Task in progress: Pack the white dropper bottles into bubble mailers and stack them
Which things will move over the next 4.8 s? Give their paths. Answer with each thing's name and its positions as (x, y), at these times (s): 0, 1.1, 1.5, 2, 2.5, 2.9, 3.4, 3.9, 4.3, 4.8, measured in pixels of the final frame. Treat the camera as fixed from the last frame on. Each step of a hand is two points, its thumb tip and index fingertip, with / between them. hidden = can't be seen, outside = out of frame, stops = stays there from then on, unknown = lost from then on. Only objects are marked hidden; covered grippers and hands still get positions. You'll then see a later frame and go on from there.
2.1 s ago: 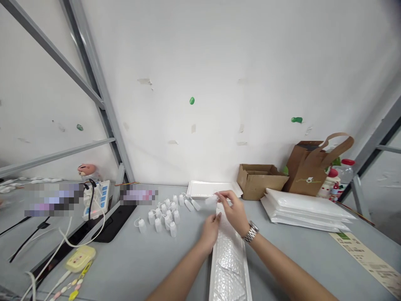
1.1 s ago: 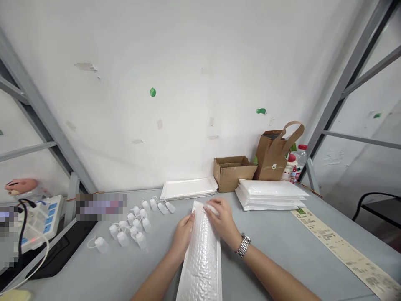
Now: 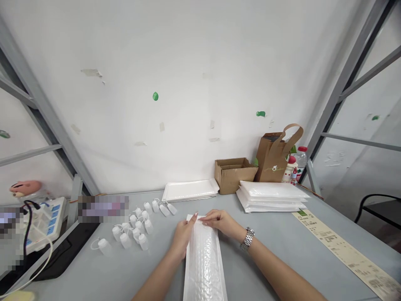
white bubble mailer: (204, 264) (280, 187) (277, 188) stops
white bubble mailer: (191, 189) (191, 189) (191, 189) (190, 191) (212, 175) (262, 250) (214, 261) (217, 264) (215, 265) (210, 258)
white dropper bottle: (172, 209) (172, 209) (172, 209) (172, 209) (172, 209) (172, 209) (172, 209) (170, 206) (171, 205) (205, 190)
right hand: (204, 221)/(200, 217) (258, 192)/(254, 186) (221, 193)/(222, 191) (214, 188)/(219, 196) (238, 170)/(237, 173) (310, 204)/(311, 209) (204, 198)/(204, 195) (174, 206)/(171, 204) (177, 202)/(173, 201) (205, 190)/(207, 177)

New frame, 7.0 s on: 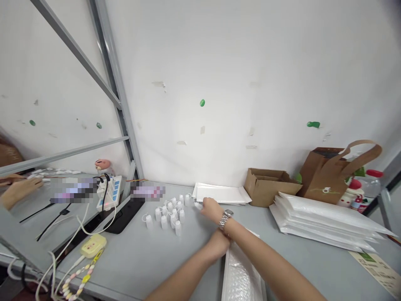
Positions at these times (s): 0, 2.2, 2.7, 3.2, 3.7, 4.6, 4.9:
white dropper bottle: (187, 200) (192, 202) (241, 219) hidden hidden hidden hidden
right hand: (203, 209)/(201, 204) (195, 192)/(194, 195) (248, 213)/(247, 215) (233, 222)/(234, 235) (242, 217)/(244, 226) (239, 222)/(233, 220) (238, 222)/(232, 220)

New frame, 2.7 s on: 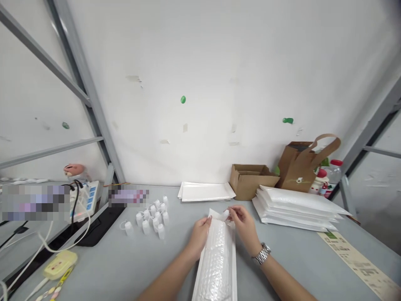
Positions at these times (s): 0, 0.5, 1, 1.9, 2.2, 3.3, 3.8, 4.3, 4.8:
white bubble mailer: (217, 261) (219, 263) (216, 261) (216, 263) (213, 262) (314, 198) (314, 252) stops
left hand: (214, 216)/(217, 225) (217, 219)/(219, 227) (211, 213)/(212, 220) (215, 215)/(214, 220) (209, 211)/(206, 222) (213, 212)/(217, 215) (213, 213)/(217, 216) (210, 212)/(213, 214) (210, 213)/(212, 214)
right hand: (230, 208)/(231, 211) (217, 219)/(218, 232) (226, 214)/(228, 221) (223, 219)/(217, 217) (221, 218)/(215, 218) (295, 200)/(284, 192) (266, 202)/(264, 192) (211, 201)/(207, 196) (217, 205)/(213, 198)

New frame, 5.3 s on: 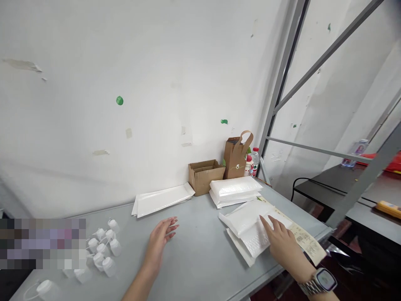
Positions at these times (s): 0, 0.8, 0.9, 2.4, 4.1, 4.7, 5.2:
white bubble mailer: (252, 217) (310, 211) (287, 201) (237, 184) stops
white bubble mailer: (252, 243) (252, 243) (252, 243) (241, 213) (242, 178) stops
right hand: (279, 236)/(260, 216) (304, 222)/(302, 223) (291, 212)/(289, 215) (248, 219)/(232, 210) unknown

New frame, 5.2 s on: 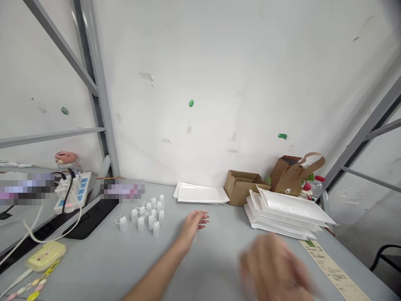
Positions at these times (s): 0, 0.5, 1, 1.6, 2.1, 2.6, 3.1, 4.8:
white bubble mailer: (202, 194) (201, 193) (209, 190) (212, 246) (213, 250) (213, 253) (214, 256) (211, 257)
white dropper bottle: (157, 229) (157, 229) (157, 229) (157, 229) (157, 228) (190, 210) (223, 210) hidden
left hand: (204, 211)/(208, 214) (203, 210)/(205, 211) (192, 203)/(206, 213) (211, 225)/(209, 221) unknown
right hand: (227, 218)/(222, 214) (206, 201)/(205, 199) (221, 207)/(215, 203) (232, 220)/(226, 212) (158, 219)/(158, 215) (197, 207)/(193, 207) (235, 207)/(231, 205) (166, 206)/(166, 210)

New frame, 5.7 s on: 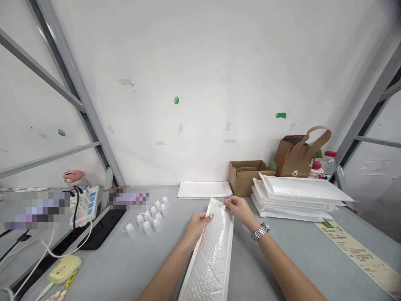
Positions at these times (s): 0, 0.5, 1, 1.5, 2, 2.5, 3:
white dropper bottle: (157, 225) (157, 225) (157, 224) (199, 205) (233, 208) hidden hidden
right hand: (222, 200)/(227, 208) (200, 201)/(197, 202) (153, 216)/(153, 217) (209, 198)/(208, 199) (238, 201)/(239, 206) (223, 213)/(225, 222) (223, 212)/(221, 217)

